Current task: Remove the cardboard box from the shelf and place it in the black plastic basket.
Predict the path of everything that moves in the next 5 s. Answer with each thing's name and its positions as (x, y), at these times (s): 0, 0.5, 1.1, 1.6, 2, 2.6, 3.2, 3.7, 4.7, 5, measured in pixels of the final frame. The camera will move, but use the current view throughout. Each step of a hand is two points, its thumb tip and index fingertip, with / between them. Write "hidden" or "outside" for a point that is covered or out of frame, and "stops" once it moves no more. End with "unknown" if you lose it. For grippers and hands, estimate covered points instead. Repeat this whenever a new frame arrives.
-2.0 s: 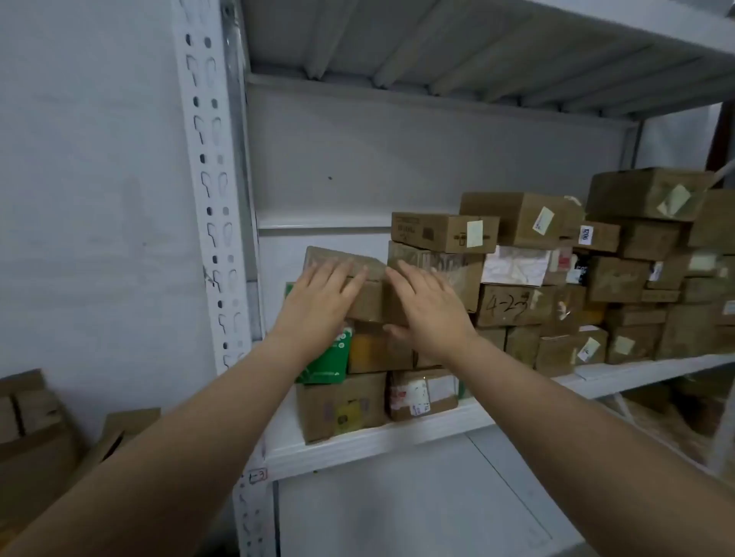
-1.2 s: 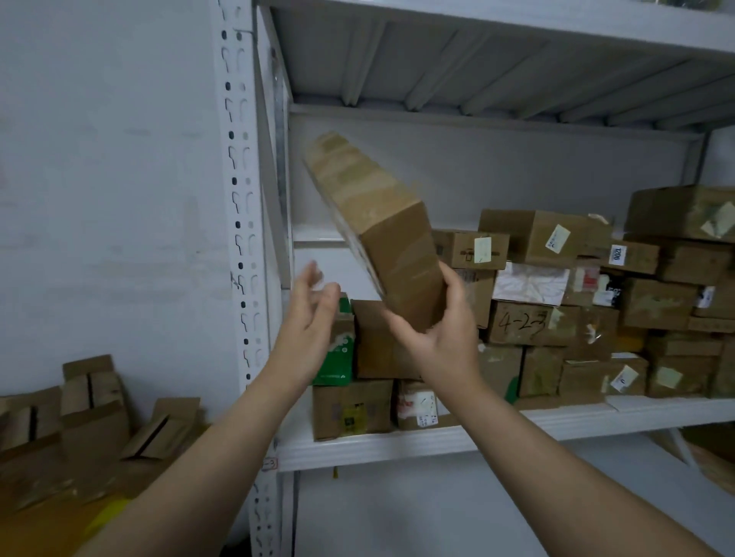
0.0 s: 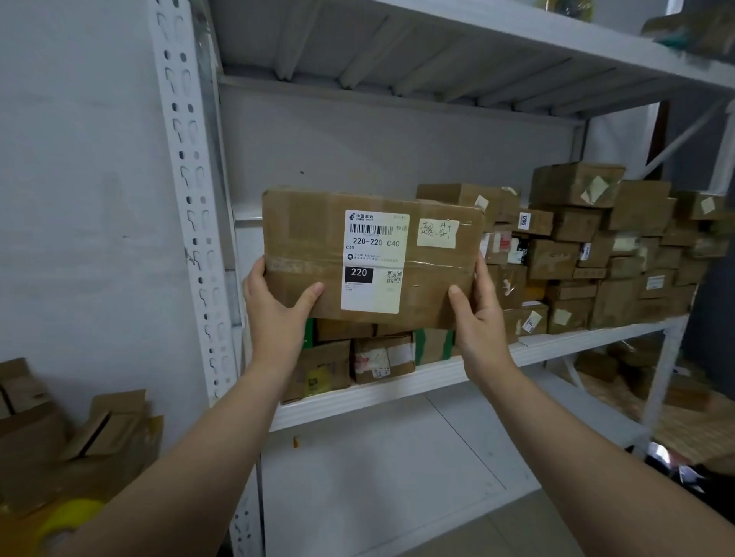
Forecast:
flat brown cardboard box with 220 label: (372, 257) (383, 274) (477, 389) (681, 446) outside outside outside outside outside outside
left hand: (319, 280)/(267, 253) (324, 288)/(278, 271) (418, 388)/(384, 366) (610, 430)/(572, 409) outside/(712, 441) outside outside outside outside outside
right hand: (453, 288)/(474, 246) (453, 296)/(486, 260) (541, 421)/(578, 408) outside outside outside outside outside outside outside

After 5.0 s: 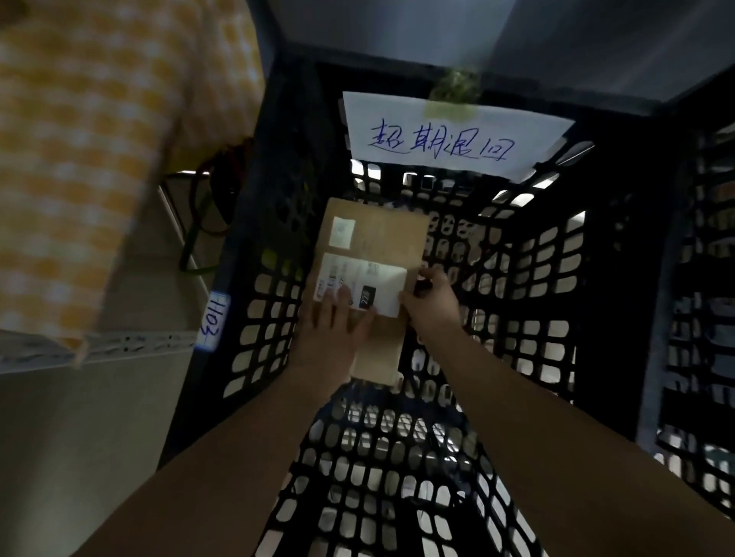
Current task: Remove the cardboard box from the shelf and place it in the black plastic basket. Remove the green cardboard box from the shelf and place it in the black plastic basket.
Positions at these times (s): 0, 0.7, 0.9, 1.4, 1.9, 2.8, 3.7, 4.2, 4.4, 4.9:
flat brown cardboard box with 220 label: (364, 289) (378, 277) (374, 269) (384, 295) stops
left hand: (352, 364)/(373, 297) (364, 367)/(399, 320) (361, 360)/(385, 308) (349, 331)/(361, 295) unknown
right hand: (406, 293)/(421, 270) (408, 297)/(431, 272) (407, 292)/(432, 259) (429, 299)/(436, 263) unknown

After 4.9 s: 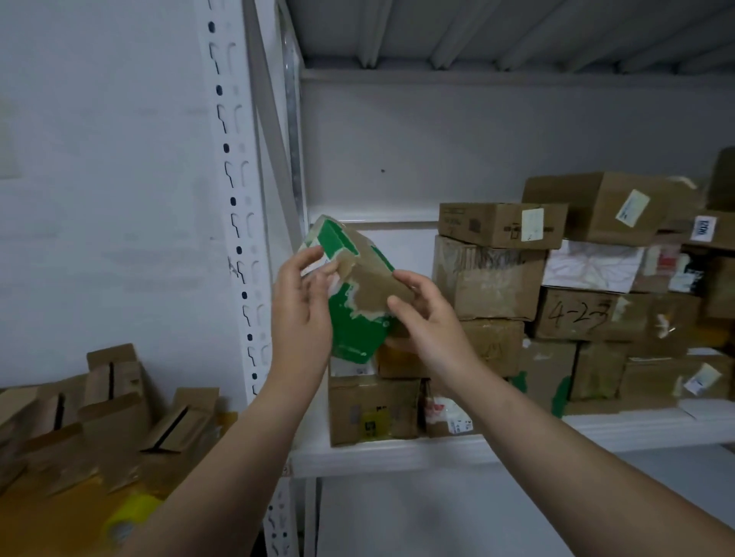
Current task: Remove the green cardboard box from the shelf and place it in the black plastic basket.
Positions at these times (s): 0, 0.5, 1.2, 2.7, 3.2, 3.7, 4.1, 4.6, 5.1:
green cardboard box: (354, 291) (375, 240) (398, 254) outside outside outside outside outside outside
left hand: (325, 269)/(325, 244) (410, 311)/(320, 242) (377, 295)/(343, 248) outside outside outside outside outside outside
right hand: (389, 296)/(389, 268) (400, 284)/(441, 249) (421, 294)/(431, 278) outside outside outside outside outside outside

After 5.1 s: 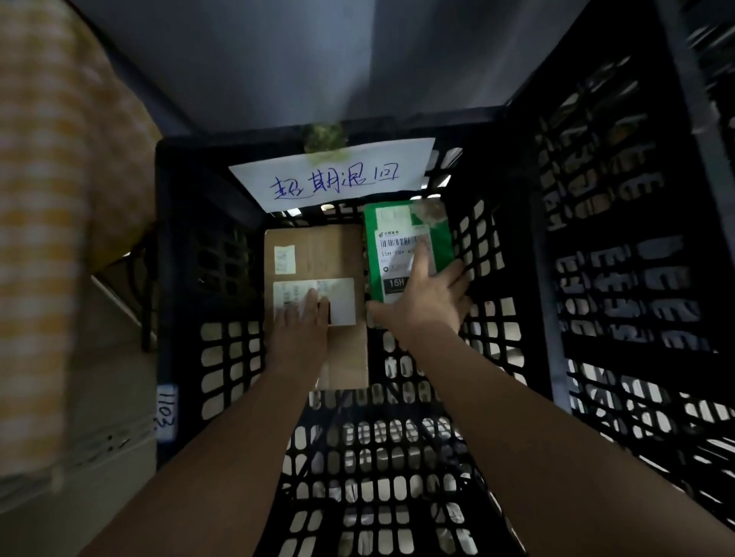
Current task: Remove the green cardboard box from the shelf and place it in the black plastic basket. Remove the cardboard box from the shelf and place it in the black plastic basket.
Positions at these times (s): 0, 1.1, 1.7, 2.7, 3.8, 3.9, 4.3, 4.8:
green cardboard box: (410, 258) (398, 290) stops
right hand: (364, 302)/(424, 232) (377, 307)/(391, 262) unknown

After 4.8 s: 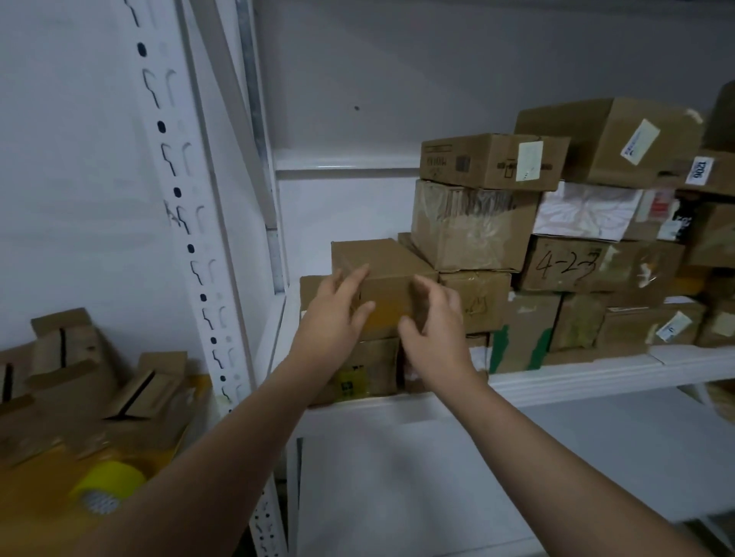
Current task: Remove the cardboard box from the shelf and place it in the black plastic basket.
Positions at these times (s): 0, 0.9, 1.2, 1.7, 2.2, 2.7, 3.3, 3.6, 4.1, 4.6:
small brown cardboard box with orange tape: (382, 287) (348, 287) (354, 301) (345, 272) (353, 277) (350, 291) (615, 412) outside outside outside
left hand: (369, 295)/(365, 260) (311, 274)/(297, 250) (321, 288)/(332, 269) (366, 331)/(283, 267) (337, 340)/(298, 281) (339, 362)/(300, 301) (577, 487)/(536, 410) outside outside outside
right hand: (402, 312)/(414, 270) (382, 305)/(391, 288) (395, 287)/(403, 270) (364, 309)/(433, 278) (386, 326)/(409, 306) (377, 347)/(406, 318) (643, 503)/(671, 468) outside outside outside

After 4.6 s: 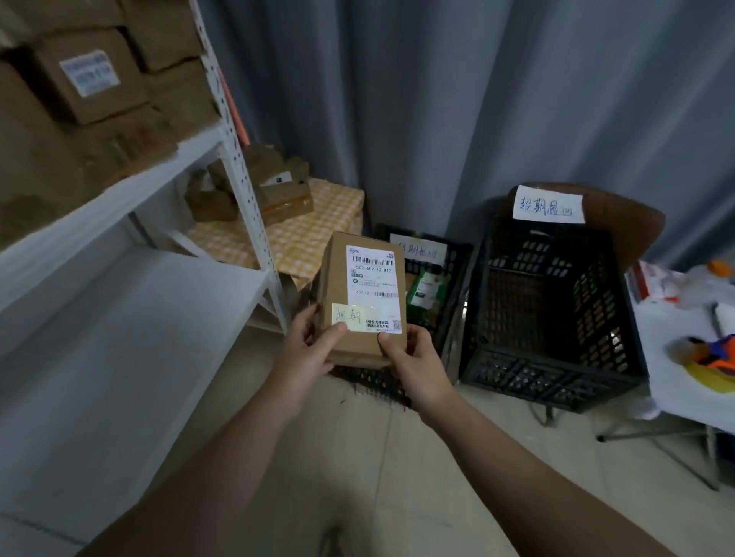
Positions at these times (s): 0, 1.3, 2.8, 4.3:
small brown cardboard box with orange tape: (362, 300) (413, 322) (409, 299) hidden
left hand: (343, 322)/(321, 299) (395, 323)/(396, 318) (373, 273)/(374, 257) unknown
right hand: (380, 331)/(393, 326) (405, 333)/(420, 314) (407, 278)/(402, 257) unknown

